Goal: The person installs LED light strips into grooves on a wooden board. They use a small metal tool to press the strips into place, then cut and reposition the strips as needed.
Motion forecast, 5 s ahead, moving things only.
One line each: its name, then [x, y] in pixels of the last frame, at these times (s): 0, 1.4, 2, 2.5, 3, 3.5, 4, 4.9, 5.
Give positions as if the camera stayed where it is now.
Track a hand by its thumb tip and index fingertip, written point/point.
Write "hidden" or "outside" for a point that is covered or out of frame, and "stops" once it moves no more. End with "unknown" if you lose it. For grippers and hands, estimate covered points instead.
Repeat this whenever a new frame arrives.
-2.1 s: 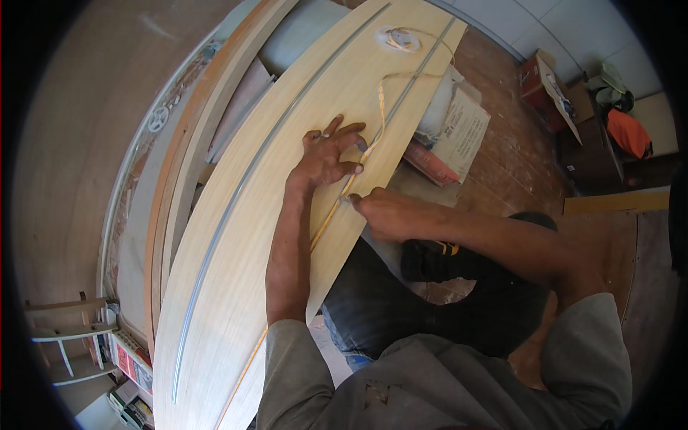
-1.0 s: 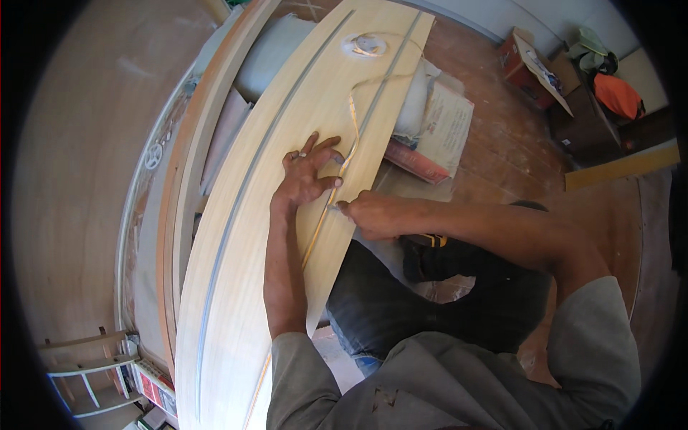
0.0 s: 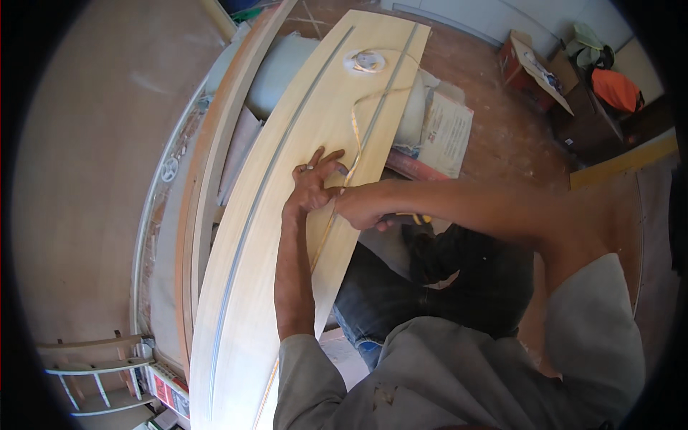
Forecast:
screwdriver with black and yellow handle: [383, 215] [362, 166] [362, 167] [358, 176] [351, 200] [347, 201] [349, 187] [353, 173] [354, 172]
long yellow LED strip: [345, 185] [339, 207] [339, 210] [341, 215] [330, 237] [331, 237] [330, 232] [339, 219] [340, 218]
left hand: [344, 197]/[345, 174] [321, 262]/[316, 257] [323, 262]/[318, 258] [324, 261]/[319, 257] [325, 261]/[319, 256] [325, 261]/[321, 257] [320, 246]/[318, 241] [345, 214]/[342, 196] [347, 213]/[343, 193]
right hand: [369, 220]/[374, 220] [358, 171]/[353, 172] [361, 174]/[356, 176] [362, 186]/[358, 183] [351, 211]/[341, 212] [344, 211]/[340, 213] [348, 199]/[344, 200] [353, 181]/[352, 181] [352, 182]/[352, 180]

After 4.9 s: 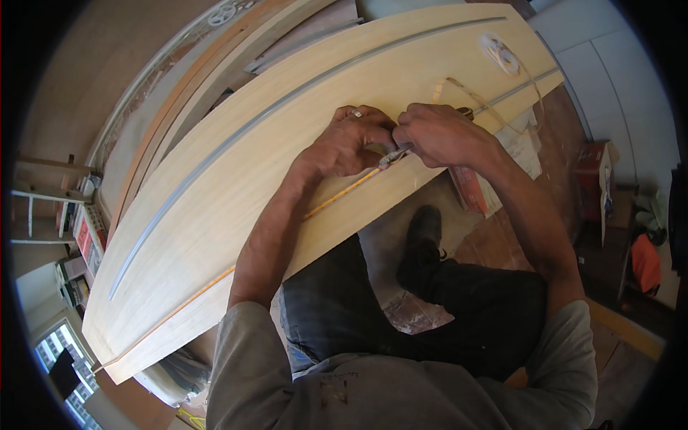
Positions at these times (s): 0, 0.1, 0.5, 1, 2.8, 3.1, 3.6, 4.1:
screwdriver with black and yellow handle: [425, 138] [427, 138] [424, 164] [402, 214] [414, 230] [402, 230] [399, 227] [398, 225]
right hand: [418, 146]/[417, 146] [417, 146]/[418, 144] [395, 181]/[390, 145] [384, 219]/[395, 205] [394, 218]/[390, 217] [398, 244]/[381, 203] [401, 232]/[384, 193] [392, 226]/[386, 193]

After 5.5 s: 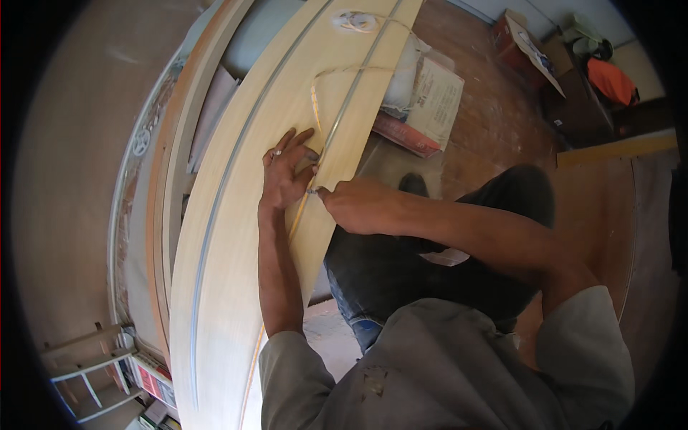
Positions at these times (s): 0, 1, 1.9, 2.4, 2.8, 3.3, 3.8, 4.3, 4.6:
screwdriver with black and yellow handle: [355, 204] [351, 196] [358, 195] [361, 188] [360, 190] [367, 181] [362, 184] [371, 178] [365, 180]
long yellow LED strip: [314, 177] [313, 177] [321, 176] [320, 169] [321, 171] [323, 161] [322, 166] [323, 157] [323, 159]
left hand: [314, 171]/[315, 159] [312, 168]/[316, 160] [317, 170]/[320, 163] [313, 167]/[315, 159] [313, 168]/[318, 162] [302, 166]/[318, 160] [305, 168]/[319, 163] [299, 169]/[314, 158] [299, 173]/[313, 159]
right hand: [346, 211]/[333, 198] [348, 203]/[343, 201] [346, 204]/[341, 199] [359, 195]/[340, 182] [349, 199]/[349, 199] [366, 190]/[342, 172] [357, 195]/[351, 189] [364, 187]/[353, 177] [354, 188]/[343, 175]

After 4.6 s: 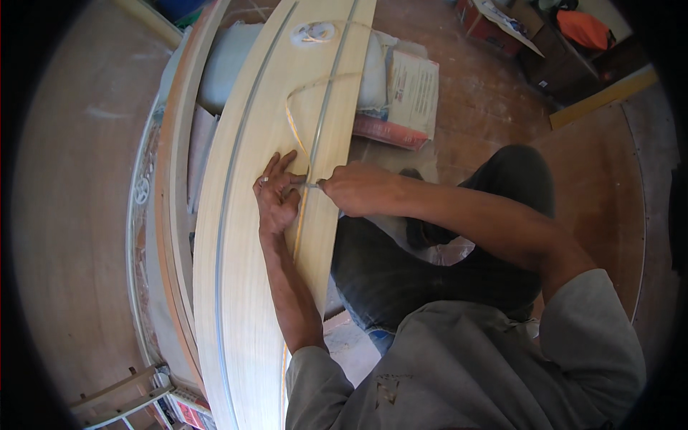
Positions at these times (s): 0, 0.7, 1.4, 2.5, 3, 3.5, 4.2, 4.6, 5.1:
screwdriver with black and yellow handle: [353, 189] [338, 177] [314, 120] outside [351, 38] [445, 20] [448, 72] [441, 83] [352, 65]
long yellow LED strip: [308, 177] [308, 173] [309, 156] [281, 96] [268, 99] [283, 79] [252, 95] [261, 79] [316, 66]
white plastic reel: [314, 34] [314, 34] [314, 34] [322, 40] [323, 42] outside [430, 41] [416, 72] [416, 72]
left hand: [289, 197]/[300, 180] [294, 191]/[302, 178] [311, 189]/[306, 180] [306, 195]/[306, 184] [302, 198]/[302, 188] [303, 197]/[294, 183] [275, 124]/[246, 114] [270, 92]/[266, 96] [308, 52]/[318, 62]
right hand: [343, 199]/[331, 189] [345, 187]/[345, 187] [317, 129]/[313, 126] outside [332, 44]/[347, 40] outside [440, 56]/[441, 57] [429, 73]/[430, 68] [334, 72]/[329, 65]

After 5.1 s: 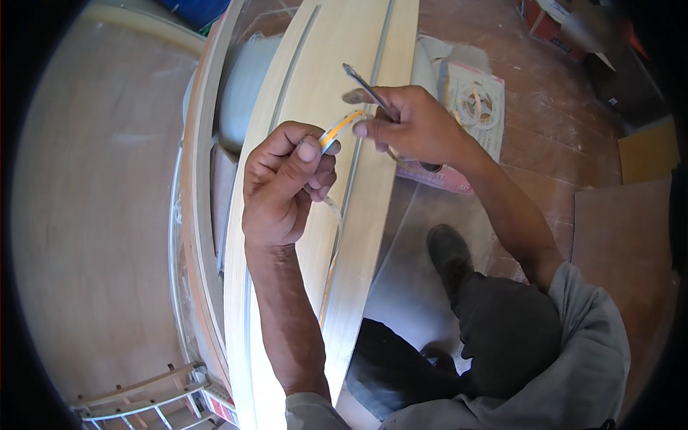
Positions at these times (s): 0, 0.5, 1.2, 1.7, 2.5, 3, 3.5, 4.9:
screwdriver with black and yellow handle: [391, 112] [474, 86] [357, 239] [470, 151] [414, 199] [483, 155] [492, 143] [451, 117]
long yellow LED strip: [333, 131] [288, 159] [316, 155] [231, 167] [228, 213] [228, 233] [337, 190] [171, 173]
white plastic reel: [476, 105] hidden hidden [446, 171] [399, 194] [437, 196] [447, 95] [393, 89]
left hand: [303, 135]/[327, 141] [229, 218]/[250, 210] [275, 107]/[367, 138] outside unknown
right hand: [364, 126]/[359, 110] [462, 87]/[469, 84] [378, 186]/[333, 173] [442, 146]/[437, 140] [405, 213]/[410, 194] [470, 192]/[467, 186] [479, 117]/[473, 110] [421, 99]/[427, 104]

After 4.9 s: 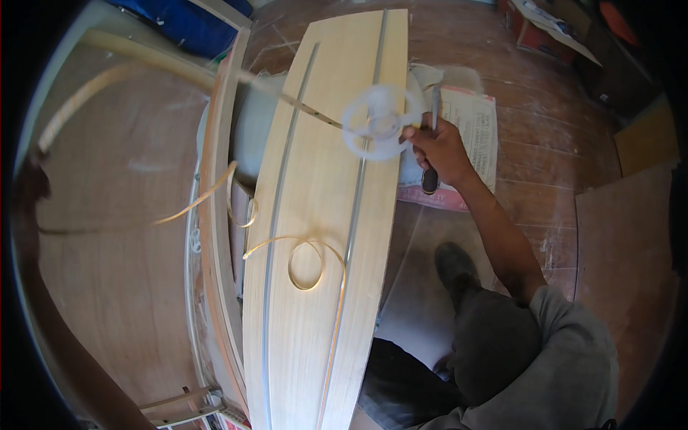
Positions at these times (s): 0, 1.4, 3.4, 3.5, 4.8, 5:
screwdriver with black and yellow handle: [432, 145] [394, 183] [430, 154] [434, 163] [413, 186] [400, 187]
long yellow LED strip: [183, 213] [205, 201] [239, 222] [238, 223] [294, 273] [300, 278]
white plastic reel: [382, 123] [338, 169] [373, 182] [371, 186] [375, 241] [384, 246]
left hand: [46, 168]/[50, 164] [179, 110]/[185, 98] [328, 206]/[329, 190] [320, 206]/[321, 195] [316, 236]/[323, 220] [330, 241]/[335, 231]
right hand: [403, 132]/[410, 135] [375, 212]/[381, 197] [392, 192]/[387, 162] [394, 197]/[389, 160] [381, 213]/[377, 213] [372, 217]/[370, 217]

